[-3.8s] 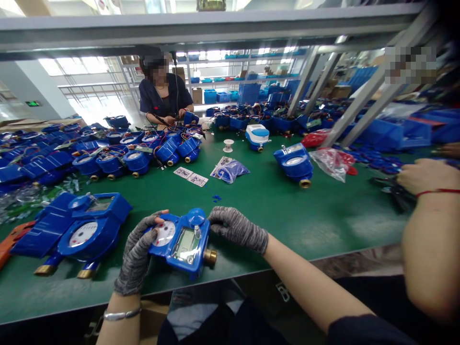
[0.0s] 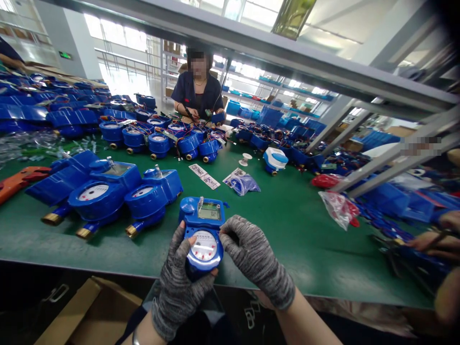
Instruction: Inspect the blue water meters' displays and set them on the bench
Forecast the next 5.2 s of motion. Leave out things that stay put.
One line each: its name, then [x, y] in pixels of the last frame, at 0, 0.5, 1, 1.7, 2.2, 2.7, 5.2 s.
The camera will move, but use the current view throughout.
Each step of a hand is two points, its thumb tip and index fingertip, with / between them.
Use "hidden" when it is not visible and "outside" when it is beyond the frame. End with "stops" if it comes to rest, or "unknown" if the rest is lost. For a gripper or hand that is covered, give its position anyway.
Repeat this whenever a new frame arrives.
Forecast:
left hand: [209, 265]/[194, 239] [208, 265]/[197, 241] [205, 264]/[192, 243] [205, 265]/[192, 242] [206, 265]/[190, 241] [209, 265]/[180, 232] unknown
right hand: [223, 232]/[222, 238] [221, 251]/[217, 244] [233, 207]/[232, 206] [231, 210]/[230, 212] [232, 212]/[230, 211] [213, 214]/[213, 214] unknown

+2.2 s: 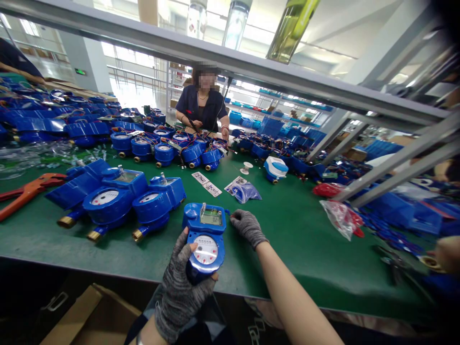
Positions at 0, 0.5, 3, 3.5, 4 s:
left hand: [208, 269]/[193, 244] [210, 270]/[184, 237] unknown
right hand: [234, 219]/[232, 219] [215, 220]/[215, 220] unknown

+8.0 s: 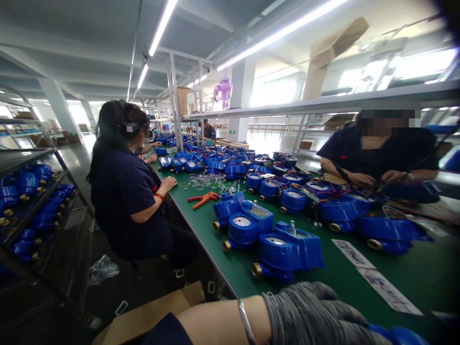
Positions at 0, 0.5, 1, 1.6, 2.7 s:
blue water meter with LCD: [399, 337] outside outside outside outside

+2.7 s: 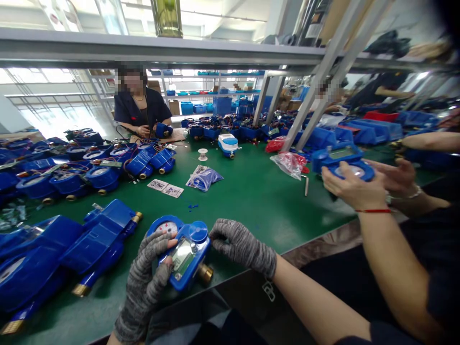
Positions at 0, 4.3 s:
blue water meter with LCD: [180, 249] [66, 224]
left hand: [168, 258]/[173, 244] [130, 271]/[125, 257]

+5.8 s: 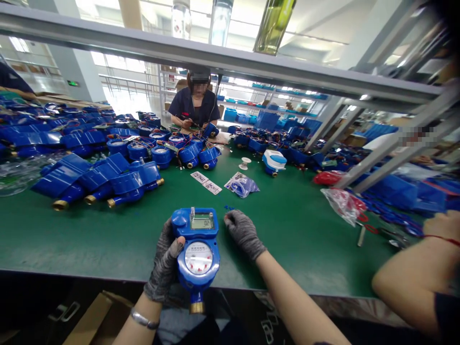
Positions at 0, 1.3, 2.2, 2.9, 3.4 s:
right hand: [229, 220]/[227, 221] [219, 260]/[213, 256] [213, 240]/[212, 244] [214, 242]/[204, 240] [238, 210]/[235, 205]

